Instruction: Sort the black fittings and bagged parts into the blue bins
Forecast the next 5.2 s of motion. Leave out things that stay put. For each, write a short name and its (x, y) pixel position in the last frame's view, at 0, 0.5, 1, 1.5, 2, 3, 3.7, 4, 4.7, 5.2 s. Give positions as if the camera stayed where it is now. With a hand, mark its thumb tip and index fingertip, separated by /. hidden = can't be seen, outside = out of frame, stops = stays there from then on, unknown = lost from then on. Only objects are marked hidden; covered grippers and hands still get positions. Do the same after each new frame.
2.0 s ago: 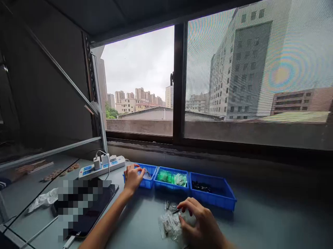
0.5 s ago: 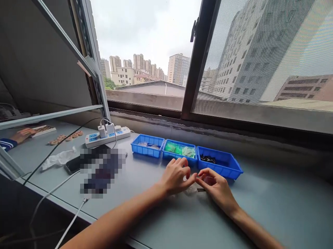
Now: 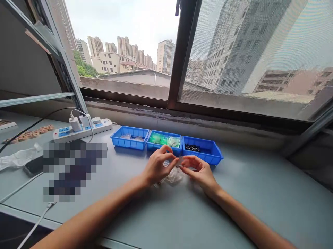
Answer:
small clear bag of metal parts: (179, 162) (182, 163) (179, 162) (181, 162) (171, 150) hidden hidden hidden hidden hidden
small clear bag of metal parts: hidden hidden hidden hidden hidden hidden hidden (173, 172) (177, 160) (177, 161)
left hand: (177, 160)/(176, 164) (181, 165)/(178, 166) (177, 164)/(177, 162) (178, 166)/(178, 161) (167, 152)/(166, 153) (141, 139)/(140, 147) (166, 181)/(167, 167) (166, 178)/(166, 168) (167, 173)/(168, 166) (174, 161)/(172, 159)
right hand: (180, 167)/(181, 160) (184, 164)/(184, 159) (182, 165)/(182, 168) (186, 166)/(182, 169) (186, 162)/(188, 154) (184, 165)/(183, 163) (173, 181)/(174, 170) (174, 179)/(175, 172) (182, 160)/(178, 158) (183, 168)/(176, 171)

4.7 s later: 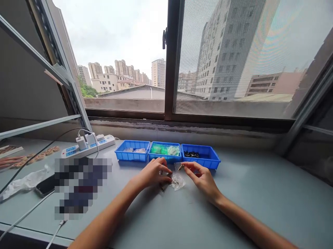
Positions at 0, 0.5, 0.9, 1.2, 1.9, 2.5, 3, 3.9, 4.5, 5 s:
small clear bag of metal parts: hidden hidden hidden hidden hidden hidden hidden (180, 179) (177, 177) (184, 172)
left hand: (171, 181)/(172, 174) (176, 167)/(175, 166) (179, 172)/(178, 169) (172, 162)/(170, 164) (124, 146)/(125, 149) (129, 147)/(130, 151) (163, 162)/(158, 167) (173, 173)/(168, 175) (180, 176)/(173, 173) (182, 174)/(176, 177)
right hand: (183, 166)/(180, 165) (184, 173)/(179, 177) (187, 170)/(184, 171) (186, 169)/(184, 159) (188, 175)/(183, 169) (184, 178)/(181, 177) (178, 189)/(175, 180) (184, 182)/(178, 171) (187, 179)/(181, 179) (190, 175)/(185, 171)

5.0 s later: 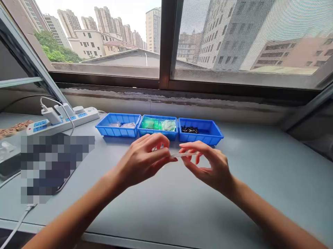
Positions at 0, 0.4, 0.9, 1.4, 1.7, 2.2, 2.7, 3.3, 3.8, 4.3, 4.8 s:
small clear bag of metal parts: (178, 154) (181, 158) (176, 149) (107, 111) (106, 114) (100, 122) (104, 119) (108, 124) hidden hidden hidden
left hand: (175, 158)/(166, 160) (175, 160)/(172, 155) (175, 155)/(170, 153) (107, 114)/(110, 115) (102, 119)/(105, 122) (99, 121)/(104, 127) (100, 119)/(106, 124) (106, 120)/(109, 126) (98, 118)/(104, 122) (100, 120)/(103, 125) (104, 120)/(105, 125)
right hand: (185, 157)/(179, 154) (192, 157)/(188, 164) (185, 157)/(181, 151) (189, 152)/(186, 136) (182, 156)/(177, 142) (178, 157)/(169, 150) (177, 161)/(169, 159) (175, 162)/(171, 161) (170, 172)/(161, 158) (168, 176)/(159, 161) (171, 177)/(163, 165)

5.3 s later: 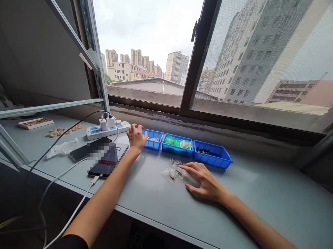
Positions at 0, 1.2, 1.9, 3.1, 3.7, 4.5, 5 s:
small clear bag of metal parts: hidden (188, 176) (187, 169) (197, 164) (155, 128) hidden hidden
left hand: (144, 132)/(143, 129) (185, 174)/(179, 170) (183, 172)/(181, 163) (193, 164)/(192, 162) (155, 132)/(155, 134) (150, 135)/(149, 139) (179, 163)/(179, 161)
right hand: (188, 184)/(179, 169) (190, 180)/(185, 163) (193, 173)/(189, 162) (200, 168)/(195, 173) (199, 159)/(199, 150) (195, 166)/(192, 158) (196, 170)/(189, 166)

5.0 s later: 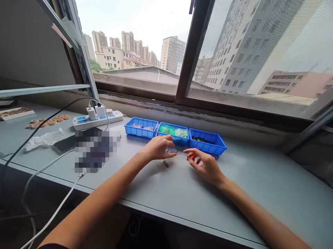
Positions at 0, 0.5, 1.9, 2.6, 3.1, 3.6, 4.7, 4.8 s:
small clear bag of metal parts: (172, 150) (185, 150) (138, 117) hidden hidden hidden hidden hidden
small clear bag of metal parts: (173, 152) (173, 152) (173, 152) (173, 152) (172, 153) (172, 153) (186, 156) (187, 155)
left hand: (173, 152)/(173, 150) (183, 149)/(184, 151) (136, 121)/(137, 122) (147, 129)/(147, 131) (174, 154)/(170, 152) (169, 156)/(171, 154) (182, 153)/(185, 154) (184, 152)/(186, 153)
right hand: (189, 158)/(183, 154) (187, 157)/(185, 148) (190, 151)/(189, 148) (189, 156)/(186, 155) (189, 159)/(183, 159) (189, 161)/(182, 162) (184, 158)/(182, 158) (184, 158)/(183, 157)

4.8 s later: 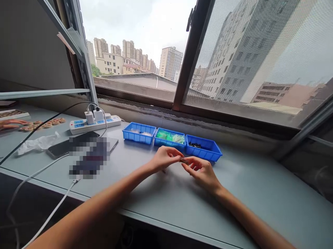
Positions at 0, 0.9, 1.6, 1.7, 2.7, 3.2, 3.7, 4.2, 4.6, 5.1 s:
small clear bag of metal parts: (184, 161) (184, 152) (146, 134) hidden hidden hidden hidden hidden hidden hidden
small clear bag of metal parts: (162, 170) (162, 170) (162, 170) (162, 170) (162, 170) (175, 161) (184, 159) (184, 159) (184, 158) (184, 153)
left hand: (181, 158)/(183, 159) (183, 154)/(181, 158) (144, 130)/(145, 132) (143, 131)/(144, 132) (165, 178)/(168, 166) (178, 167)/(175, 163) (187, 159)/(180, 159) (188, 159)/(179, 159) (184, 158)/(179, 159) (181, 156)/(176, 157)
right hand: (181, 164)/(180, 163) (188, 156)/(192, 146) (187, 160)/(187, 152) (186, 160)/(187, 152) (184, 162)/(182, 159) (179, 167)/(179, 159) (185, 160)/(184, 161) (183, 162)/(182, 159) (184, 162)/(182, 157) (186, 160)/(183, 153)

